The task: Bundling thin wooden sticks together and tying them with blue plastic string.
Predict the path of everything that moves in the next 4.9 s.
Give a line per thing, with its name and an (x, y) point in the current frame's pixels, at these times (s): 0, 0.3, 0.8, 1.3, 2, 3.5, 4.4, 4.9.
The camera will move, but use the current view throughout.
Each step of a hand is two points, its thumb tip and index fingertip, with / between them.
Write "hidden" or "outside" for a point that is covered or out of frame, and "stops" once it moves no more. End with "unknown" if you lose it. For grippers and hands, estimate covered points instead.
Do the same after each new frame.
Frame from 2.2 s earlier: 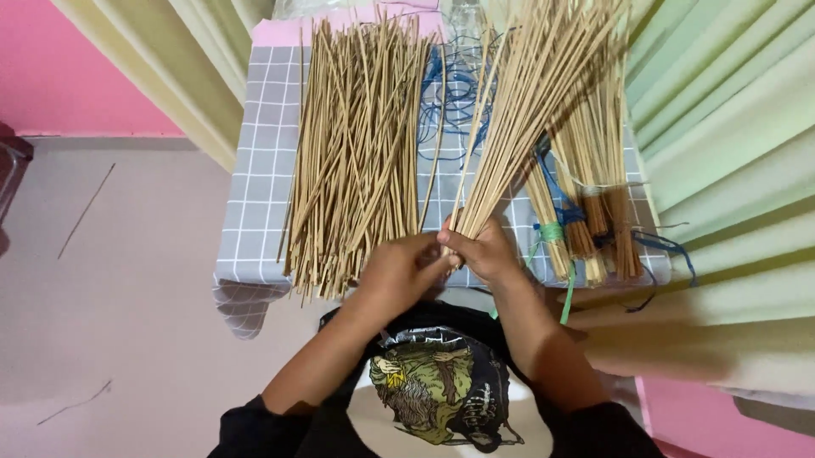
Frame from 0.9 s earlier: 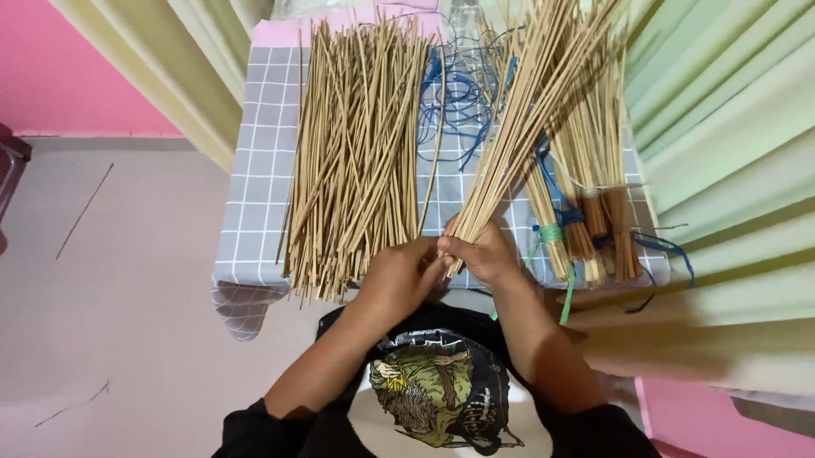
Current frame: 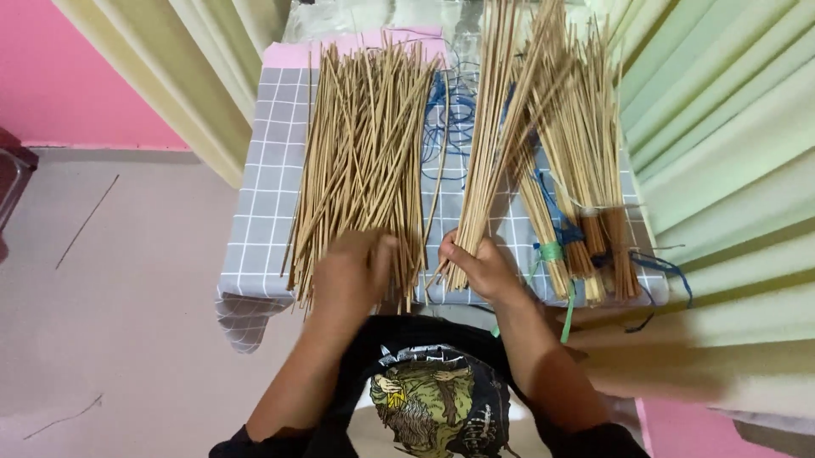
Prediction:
loose bunch of thin wooden sticks: (494, 140) (493, 135) (528, 123) (494, 116) (547, 123) (548, 123) (548, 128) (527, 132)
left hand: (396, 239)/(384, 235) (438, 280)/(439, 278) (355, 250)/(345, 243) (434, 270)/(442, 259) (343, 245)/(350, 254) (444, 274)/(450, 268) (442, 271)/(451, 262) (413, 246)/(413, 259)

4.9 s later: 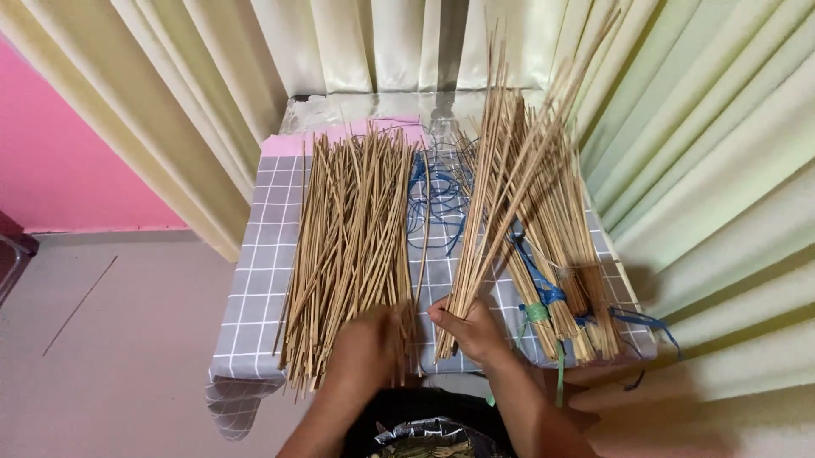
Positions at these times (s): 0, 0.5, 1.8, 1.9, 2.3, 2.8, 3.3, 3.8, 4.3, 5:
left hand: (400, 315)/(402, 328) (361, 316)/(351, 311) (438, 348)/(436, 339) (439, 345)/(440, 342) (354, 304)/(352, 304) (444, 343)/(438, 332) (419, 340)/(429, 340) (347, 316)/(341, 325) (439, 346)/(441, 341) (352, 314)/(343, 329)
right hand: (431, 311)/(430, 313) (434, 305)/(436, 307) (432, 307)/(433, 310) (432, 307)/(434, 312) (444, 297)/(440, 314) (448, 291)/(445, 320) (439, 298)/(442, 327) (448, 293)/(442, 322) (441, 300)/(438, 327) (455, 291)/(444, 326)

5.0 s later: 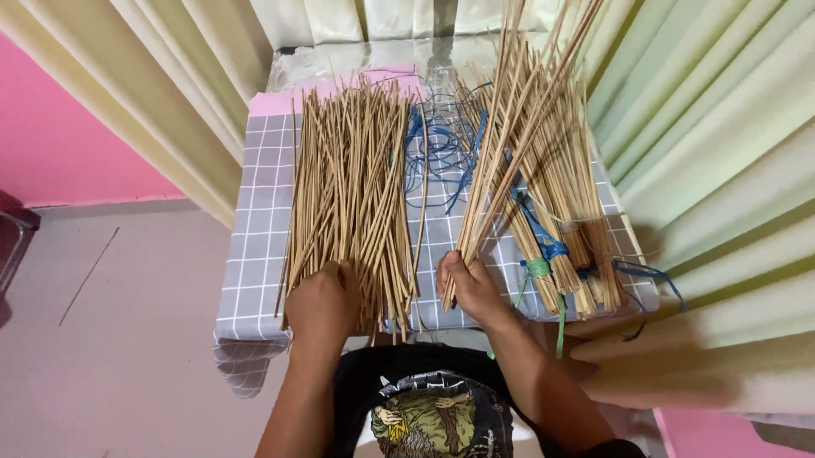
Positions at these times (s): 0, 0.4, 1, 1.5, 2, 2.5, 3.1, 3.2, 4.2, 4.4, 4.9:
loose bunch of thin wooden sticks: (494, 159) (485, 155) (497, 159) (500, 163) (472, 163) (501, 160) (484, 159) (478, 165) (479, 167) (480, 171) (473, 160)
left hand: (350, 275)/(341, 289) (443, 305)/(442, 294) (342, 266)/(343, 261) (391, 272)/(384, 274) (418, 301)/(426, 295) (335, 278)/(334, 279) (436, 299)/(437, 289) (427, 298)/(432, 291) (281, 97)/(279, 110) (321, 119)/(318, 120) (426, 292)/(426, 245)
right hand: (454, 248)/(443, 284) (441, 258)/(442, 288) (449, 252)/(443, 278) (451, 248)/(440, 278) (435, 259)/(432, 286) (454, 249)/(439, 275) (445, 251)/(431, 271) (441, 253)/(427, 268) (439, 249)/(431, 275) (441, 250)/(432, 275) (437, 226)/(427, 248)

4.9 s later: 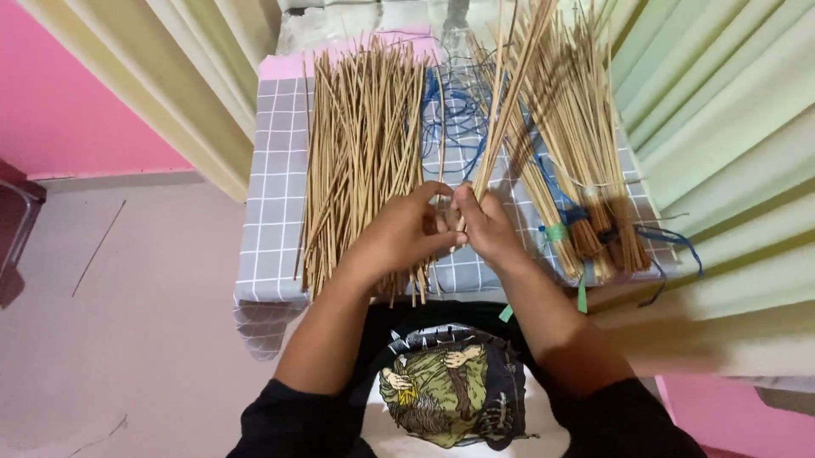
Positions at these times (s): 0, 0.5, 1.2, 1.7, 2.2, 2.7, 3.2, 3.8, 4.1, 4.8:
loose bunch of thin wooden sticks: (503, 114) (486, 118) (478, 115) (474, 121) (425, 124) (481, 136) (482, 144) (482, 138) (487, 142) (417, 154)
left hand: (455, 247)/(455, 201) (431, 240)/(443, 231) (461, 257)/(457, 238) (365, 222)/(361, 224) (451, 228)/(455, 223) (385, 222)/(386, 231) (411, 233)/(404, 235) (399, 234)/(403, 227) (298, 223)/(295, 220) (436, 263)/(437, 265)
right hand: (464, 184)/(452, 207) (468, 192)/(462, 217) (447, 204)/(448, 236) (491, 196)/(478, 202) (455, 213)/(446, 228) (484, 218)/(471, 228) (479, 220)/(468, 219) (485, 212)/(473, 214) (485, 212)/(472, 209) (444, 234)/(435, 246)

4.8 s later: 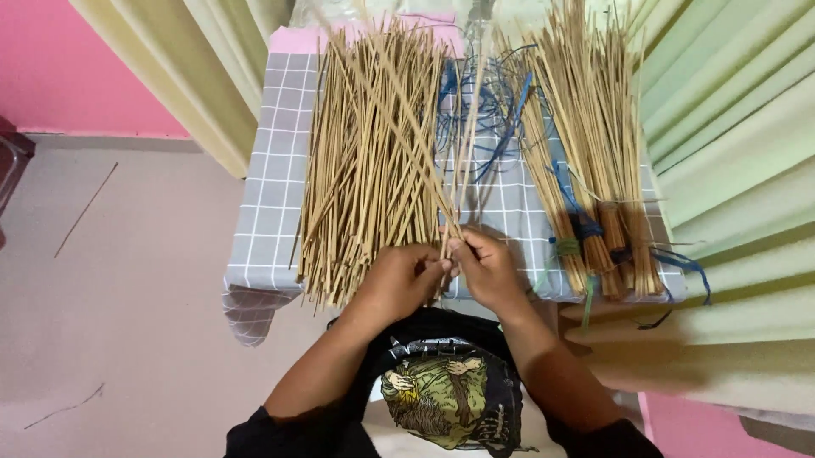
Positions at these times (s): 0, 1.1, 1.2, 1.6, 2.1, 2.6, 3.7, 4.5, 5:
loose bunch of thin wooden sticks: (433, 153) (418, 147) (419, 159) (543, 136) (493, 149) (548, 143) (496, 168) hidden hidden
single thin wooden stick: (462, 158) (462, 158) (462, 158) (462, 158) (462, 158) (462, 158) (462, 158) (462, 158) (446, 173)
left hand: (444, 271)/(445, 273) (447, 280)/(450, 258) (442, 276)/(448, 262) (284, 215)/(284, 216) (424, 272)/(426, 258) (311, 218)/(317, 225) (378, 261)/(391, 257) (284, 220)/(273, 227) (306, 180)/(298, 190)
right hand: (453, 241)/(442, 252) (452, 246)/(441, 241) (449, 246)/(441, 252) (513, 212)/(505, 203) (464, 234)/(456, 233) (511, 215)/(498, 206) (459, 240)/(459, 223) (379, 194)/(390, 155) (438, 178)/(457, 185)

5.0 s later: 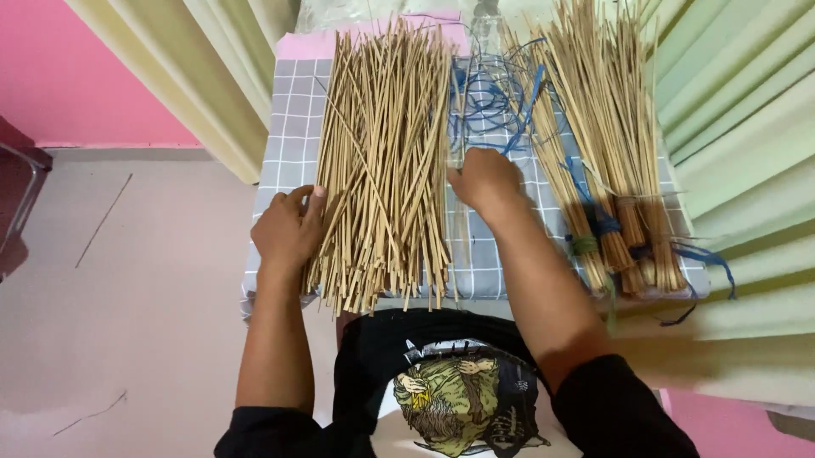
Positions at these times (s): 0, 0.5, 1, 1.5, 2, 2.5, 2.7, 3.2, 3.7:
stick bundle tied with white string: (642, 155) (642, 155) (642, 155) (642, 155) (640, 149) (746, 115) (637, 120) (517, 101) (508, 109)
left hand: (319, 185)/(311, 195) (321, 192)/(314, 196) (320, 192)/(313, 197) (322, 194)/(319, 195) (315, 196)/(324, 204) (300, 193)/(315, 192) (315, 206)/(320, 210) (496, 219)/(500, 212) (470, 205)/(472, 209)
right hand: (450, 177)/(470, 183) (453, 180)/(456, 169) (437, 167)/(448, 145) (621, 191)/(642, 177) (655, 240)/(663, 238) (725, 218)/(724, 200) (624, 220)/(625, 193) (516, 231)/(520, 186) (508, 237)/(505, 194)

